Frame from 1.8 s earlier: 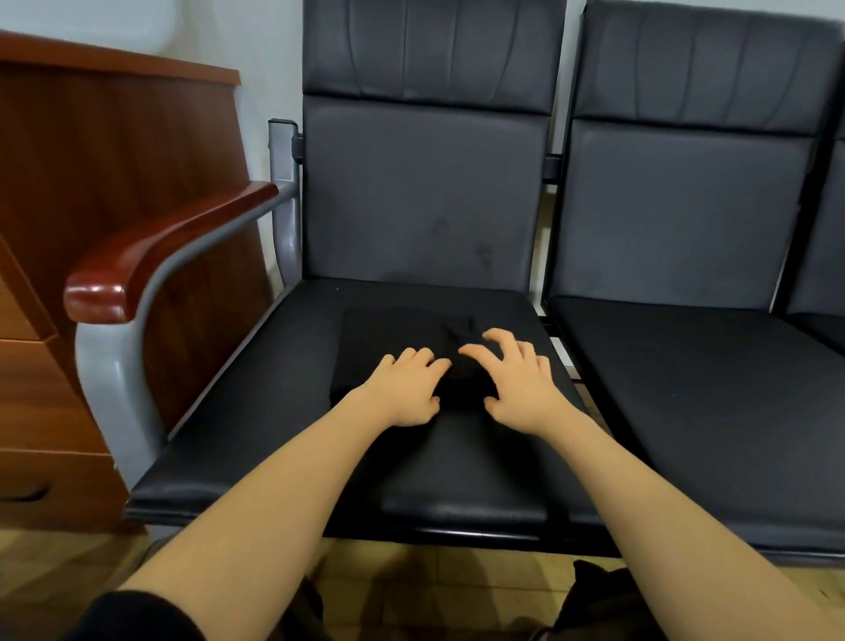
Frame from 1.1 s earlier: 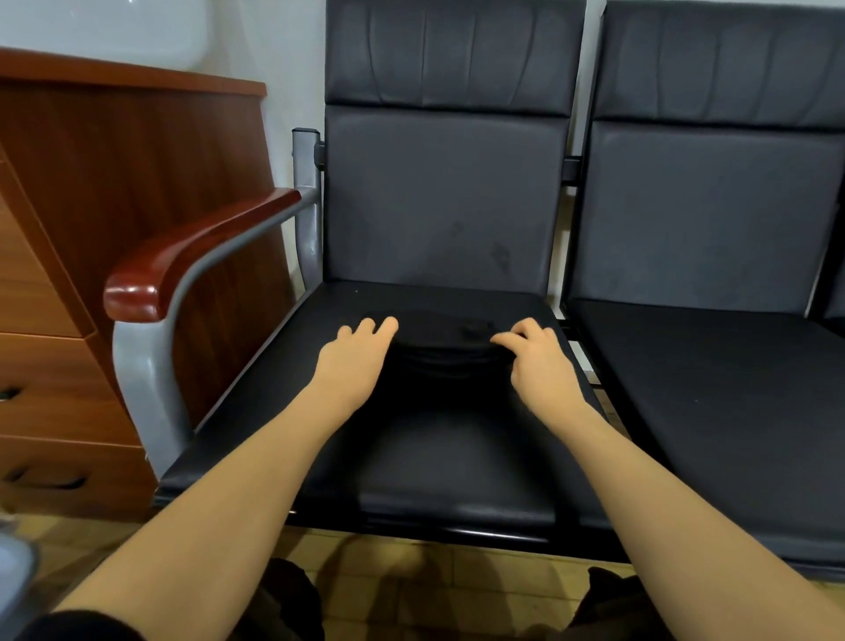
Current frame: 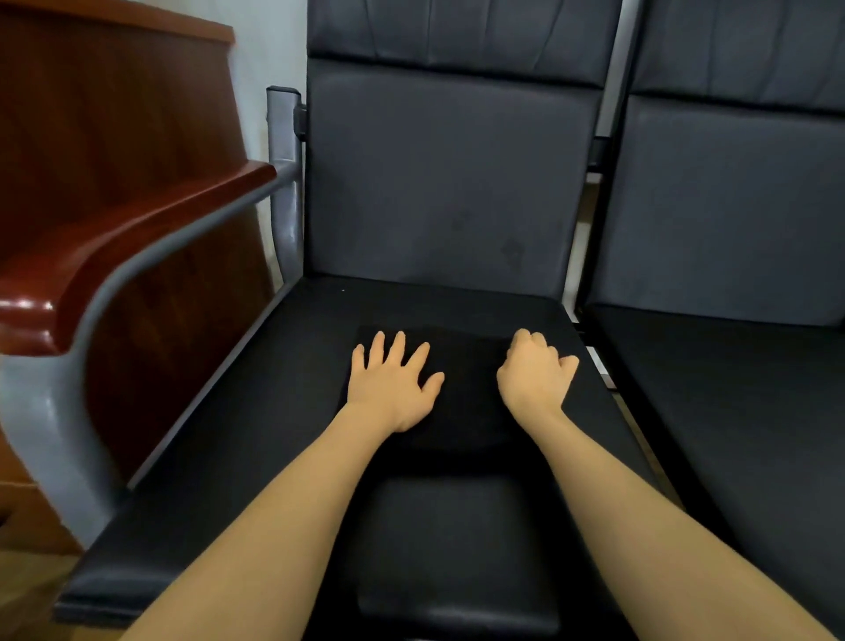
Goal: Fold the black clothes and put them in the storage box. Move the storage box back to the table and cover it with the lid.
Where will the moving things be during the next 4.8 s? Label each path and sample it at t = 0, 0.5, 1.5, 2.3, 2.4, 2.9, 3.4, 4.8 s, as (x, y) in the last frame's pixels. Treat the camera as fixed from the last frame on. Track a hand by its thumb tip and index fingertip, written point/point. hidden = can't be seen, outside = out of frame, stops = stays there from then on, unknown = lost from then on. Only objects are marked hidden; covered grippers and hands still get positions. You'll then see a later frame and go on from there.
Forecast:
black garment: (456, 390) (437, 391) (396, 374) outside outside outside outside outside
left hand: (437, 369)/(424, 337) (393, 361)/(381, 339) (291, 370)/(291, 300) outside outside unknown
right hand: (517, 359)/(517, 350) (473, 347)/(476, 360) (429, 336)/(454, 330) outside outside outside outside outside

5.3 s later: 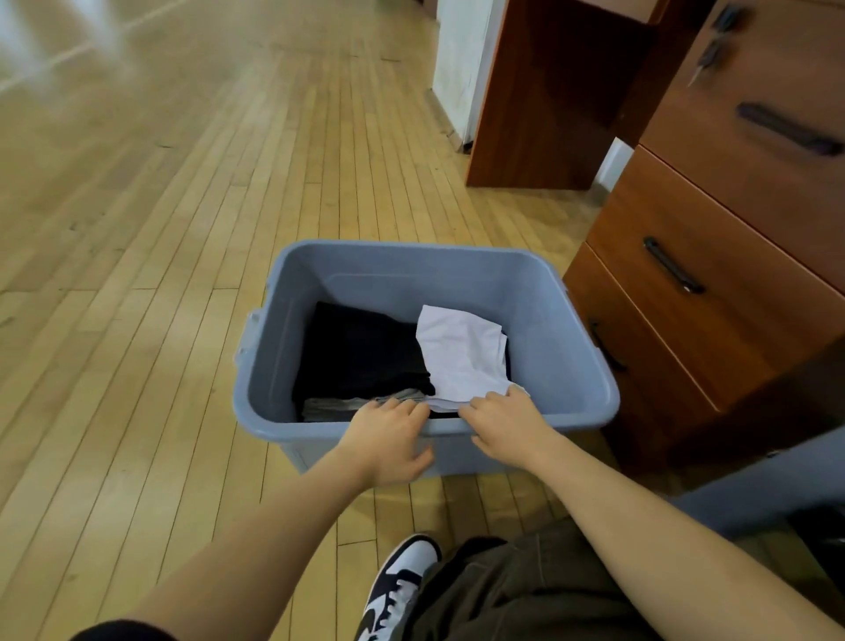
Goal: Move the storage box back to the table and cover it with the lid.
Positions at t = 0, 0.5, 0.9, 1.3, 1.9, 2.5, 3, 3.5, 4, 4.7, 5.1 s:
blue-grey plastic storage box: (425, 354) (425, 311) (440, 278) (448, 178) outside outside outside outside outside outside outside
left hand: (437, 435)/(428, 409) (421, 363)/(422, 358) (428, 309)/(440, 287) (438, 159)/(456, 118) outside unknown
right hand: (469, 421)/(465, 407) (481, 360)/(462, 357) (506, 270)/(490, 270) (577, 153)/(549, 121) outside unknown

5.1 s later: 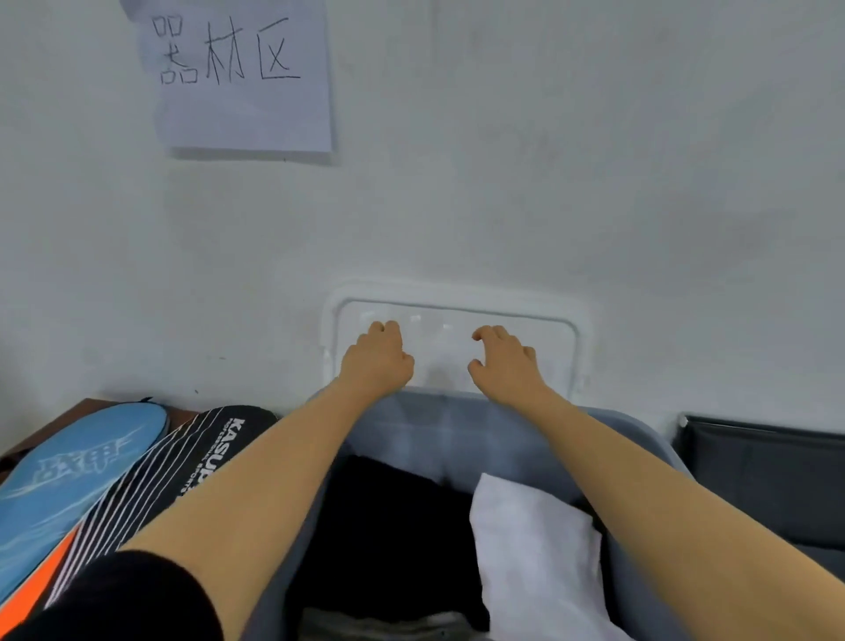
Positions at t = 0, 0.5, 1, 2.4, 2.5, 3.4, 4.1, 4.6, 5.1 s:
white plastic lid: (453, 359) (455, 374) (457, 386) (524, 353) (510, 383) (494, 513) (490, 527) (443, 525) (423, 534)
left hand: (399, 349)/(392, 340) (358, 307)/(337, 285) (381, 315)/(384, 283) (435, 100)/(435, 88) (431, 157)/(432, 150) (400, 376)/(406, 375) (404, 388)/(391, 389) (494, 408)/(486, 389) (641, 515)/(599, 464)
right hand: (475, 357)/(474, 332) (429, 317)/(428, 283) (431, 321)/(428, 295) (537, 116)/(519, 93) (515, 174)/(502, 156) (450, 386)/(447, 382) (429, 393)/(438, 390) (557, 420)/(557, 401) (662, 495)/(682, 473)

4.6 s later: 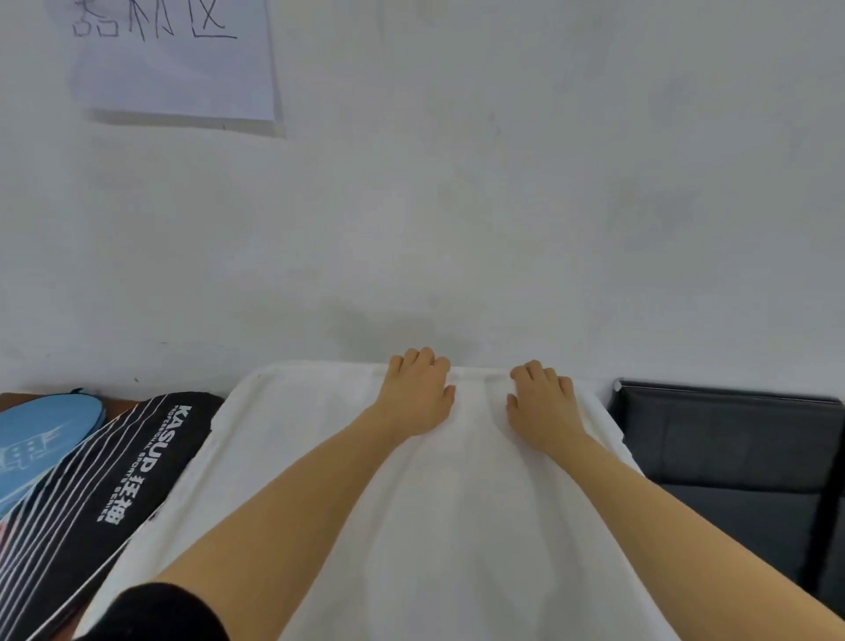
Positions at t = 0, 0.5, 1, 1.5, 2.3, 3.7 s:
white plastic lid: (403, 496) (394, 509) (391, 509) (401, 510) (453, 516) (442, 510)
left hand: (449, 379)/(441, 362) (582, 468)/(546, 426) (583, 468)/(549, 428) (585, 469)/(555, 429) (332, 433)/(324, 412) (240, 448)/(222, 422)
right hand: (508, 388)/(508, 371) (601, 449)/(619, 430) (615, 451)/(644, 445) (628, 466)/(648, 440) (412, 441)/(404, 412) (277, 437)/(293, 407)

